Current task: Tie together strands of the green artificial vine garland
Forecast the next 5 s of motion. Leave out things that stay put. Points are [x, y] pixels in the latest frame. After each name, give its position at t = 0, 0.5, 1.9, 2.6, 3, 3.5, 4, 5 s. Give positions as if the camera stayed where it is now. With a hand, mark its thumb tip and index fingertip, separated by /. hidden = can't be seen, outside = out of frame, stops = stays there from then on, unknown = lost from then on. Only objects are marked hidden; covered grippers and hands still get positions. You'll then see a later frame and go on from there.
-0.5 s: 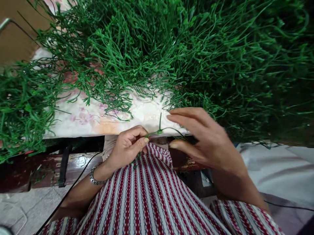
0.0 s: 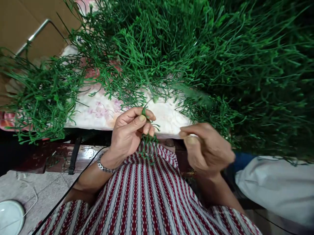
green artificial vine strand: [146, 125] [117, 121] [138, 146] [141, 146] [142, 162] [145, 141] [154, 149] [146, 164]
left hand: [149, 116]/[150, 117] [133, 123]/[135, 114] [140, 146]/[142, 148] [136, 145]/[138, 151] [131, 161]/[128, 171] [143, 139]/[148, 140] [147, 144]/[158, 143] [133, 149]/[141, 156]
right hand: [183, 137]/[179, 129] [154, 139]/[154, 133] [141, 151]/[143, 144] [140, 149]/[146, 145] [144, 165]/[153, 165] [149, 146]/[148, 133] [150, 151]/[157, 149] [191, 172]/[195, 183]

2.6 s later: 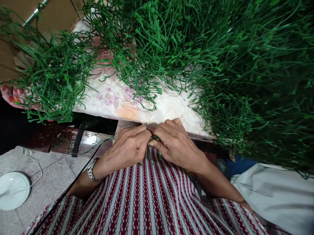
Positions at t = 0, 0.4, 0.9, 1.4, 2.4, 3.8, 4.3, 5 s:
green artificial vine strand: [151, 140] [151, 156] [159, 135] [166, 144] [159, 159] hidden hidden hidden
left hand: [146, 138]/[147, 144] [140, 153]/[136, 162] [156, 133]/[161, 135] [158, 138]/[171, 139] [147, 142]/[155, 150] unknown
right hand: [150, 142]/[156, 139] [154, 160]/[162, 161] [164, 141]/[164, 127] [162, 146]/[168, 144] [206, 174]/[208, 184] [196, 172]/[187, 174] [239, 112]/[256, 93] [143, 85]/[143, 60]

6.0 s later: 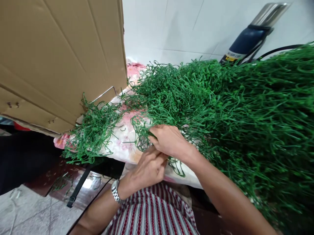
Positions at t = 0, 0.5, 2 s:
tangled clump of green vine sprigs: [144, 134] [150, 157] [138, 154]
left hand: [163, 161]/[171, 158] [143, 151]/[145, 141] [131, 153]/[135, 149]
right hand: [153, 133]/[153, 132] [158, 162]/[152, 161] [207, 128]/[205, 125]

